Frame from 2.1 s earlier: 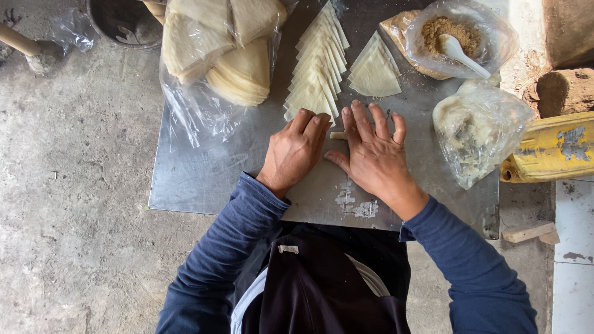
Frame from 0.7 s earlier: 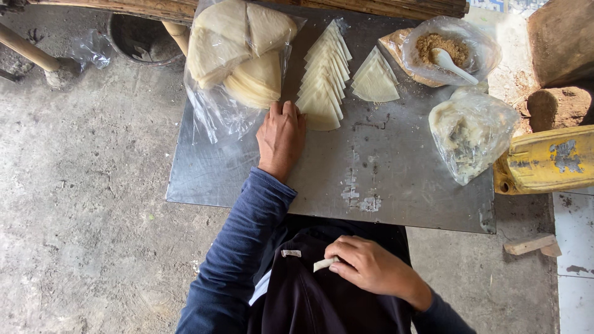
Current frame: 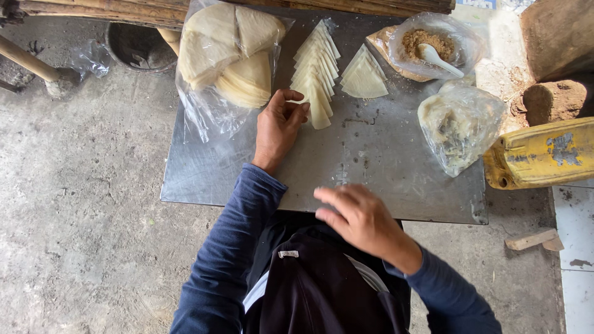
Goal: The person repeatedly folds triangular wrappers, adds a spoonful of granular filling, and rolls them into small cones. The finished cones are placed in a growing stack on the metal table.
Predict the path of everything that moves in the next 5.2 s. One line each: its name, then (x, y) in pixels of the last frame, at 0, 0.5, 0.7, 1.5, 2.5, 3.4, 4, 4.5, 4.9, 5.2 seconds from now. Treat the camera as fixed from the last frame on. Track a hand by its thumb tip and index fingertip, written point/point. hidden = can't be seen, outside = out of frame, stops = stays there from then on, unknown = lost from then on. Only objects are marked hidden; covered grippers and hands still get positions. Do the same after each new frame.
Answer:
white plastic spoon: (437, 59) (437, 59) (437, 59) (437, 59) (431, 63) (440, 57) (348, 145) (343, 147) stops
triangular pastry wrapper: (316, 109) (327, 119) (358, 101) (339, 146) stops
left hand: (307, 106)/(300, 99) (310, 105)/(307, 104) (313, 107)/(310, 111) (328, 143)/(316, 131) (322, 150)/(314, 144) stops
right hand: (318, 215)/(319, 193) (336, 111)/(336, 106) (369, 97)/(368, 92) (352, 133)/(352, 124) (440, 73)/(448, 66) (462, 69)/(455, 69) (369, 153)/(366, 141) (364, 158)/(358, 151) (362, 159)/(357, 152) (367, 157)/(364, 148)

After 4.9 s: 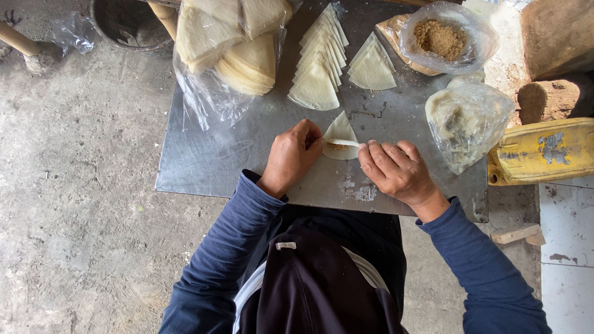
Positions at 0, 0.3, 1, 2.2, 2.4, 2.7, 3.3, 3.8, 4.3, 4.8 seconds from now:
white plastic spoon: (345, 143) (348, 141) (438, 49) (448, 54) stops
triangular pastry wrapper: (340, 139) (341, 140) (339, 140) (341, 131) (340, 132) (340, 132) (341, 127) stops
left hand: (321, 141)/(316, 136) (320, 142)/(316, 135) (323, 138)/(319, 133) (332, 149)/(335, 141) (331, 156)/(334, 144) (333, 153)/(336, 143) (336, 138)/(335, 132) (334, 139)/(333, 130) (330, 137)/(328, 132) (333, 130)/(330, 126)
right hand: (366, 154)/(362, 146) (370, 151)/(368, 142) (460, 53)/(455, 49) (345, 153)/(345, 147) (344, 163)/(343, 149) (345, 152)/(343, 145) (346, 141)/(346, 137) (342, 144)/(344, 139) (339, 141)/(342, 136) (342, 136)/(345, 131)

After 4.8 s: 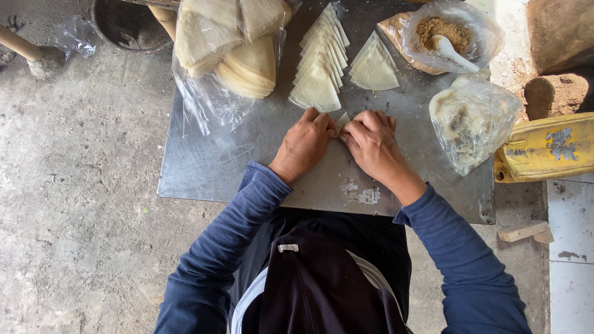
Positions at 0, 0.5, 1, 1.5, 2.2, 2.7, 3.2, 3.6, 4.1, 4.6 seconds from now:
triangular pastry wrapper: (340, 126) (340, 126) (340, 124) (343, 131) (338, 146) (339, 117) (317, 259) hidden hidden hidden
left hand: (332, 133)/(329, 129) (331, 130)/(332, 123) (334, 128)/(334, 120) (335, 135)/(333, 128) (318, 114)/(315, 108) (298, 102)/(286, 92) (294, 101)/(287, 94) (296, 97)/(291, 85) (298, 91)/(291, 80) (299, 92)/(294, 83)
right hand: (342, 138)/(345, 133) (347, 134)/(348, 130) (347, 128)/(348, 123) (347, 136)/(348, 130) (330, 186)/(347, 146) (342, 133)/(343, 113) (326, 256)/(322, 250) (329, 194)/(330, 188) (327, 212)/(325, 194) (318, 93)/(318, 88)

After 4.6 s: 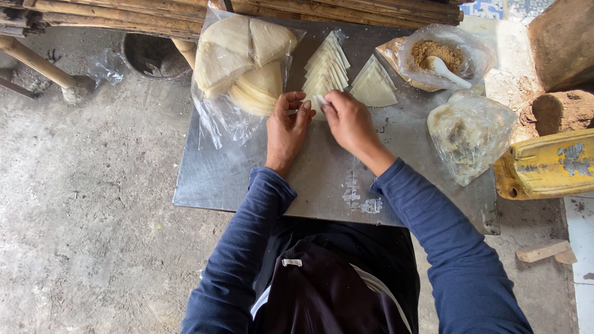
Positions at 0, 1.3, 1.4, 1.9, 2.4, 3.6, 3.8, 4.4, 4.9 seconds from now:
white plastic spoon: (445, 71) (448, 68) (446, 69) (455, 60) (450, 64) (355, 137) (354, 138) (356, 137) (458, 54)
triangular pastry wrapper: (317, 105) (351, 139) stops
left hand: (307, 105)/(302, 97) (335, 144)/(330, 129) (334, 143)/(329, 131) (334, 143)/(328, 130) (334, 142)/(326, 131) (325, 138)/(322, 129) stops
right hand: (325, 106)/(325, 101) (465, 82)/(471, 75) (458, 84)/(465, 79) (469, 73)/(469, 70) (468, 79)/(465, 81) (375, 148)/(375, 139) (377, 148)/(373, 140) (382, 149)/(379, 143) (487, 74)/(480, 75)

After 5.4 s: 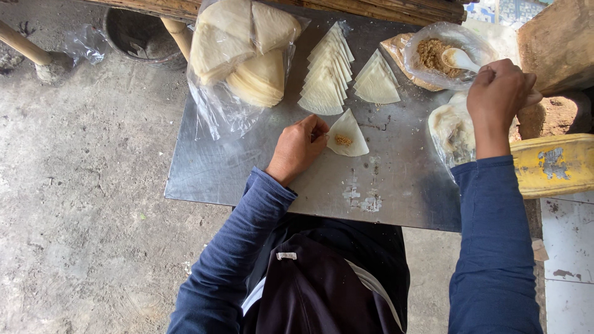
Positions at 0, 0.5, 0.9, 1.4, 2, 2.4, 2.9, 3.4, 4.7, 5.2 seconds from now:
white plastic spoon: (461, 60) (448, 67) (473, 62) (364, 132) (363, 132) (469, 59) (452, 72) stops
left hand: (325, 138)/(322, 129) (324, 137)/(322, 129) (325, 137)/(322, 129) (325, 136)/(323, 129) (326, 136)/(324, 130) (329, 135)/(325, 127) (328, 134)/(328, 126) (336, 142)/(333, 135) (339, 146)/(339, 136) (337, 159)/(341, 143)
right hand: (489, 75)/(482, 77) (468, 81)/(464, 82) (497, 78)/(492, 78) (387, 138)/(386, 137) (384, 145)/(387, 139) (486, 82)/(486, 77) (372, 159)/(367, 146) (366, 146)/(361, 142) (345, 151)/(346, 144) (344, 161)/(346, 146)

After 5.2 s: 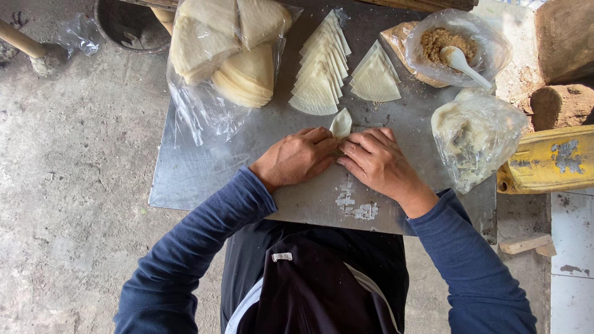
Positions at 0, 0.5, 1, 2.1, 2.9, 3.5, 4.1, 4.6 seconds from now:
left hand: (331, 160)/(335, 143) (330, 159)/(332, 142) (334, 133)/(328, 126) (332, 132)/(327, 126) (332, 126)/(327, 121) (333, 122)/(331, 115) (333, 131)/(328, 123) (325, 127)/(331, 110)
right hand: (338, 162)/(341, 147) (343, 149)/(342, 142) (344, 134)/(346, 129) (336, 138)/(340, 135) (338, 133)/(344, 128) (342, 126)/(345, 122) (340, 138)/(344, 132) (328, 145)/(343, 107)

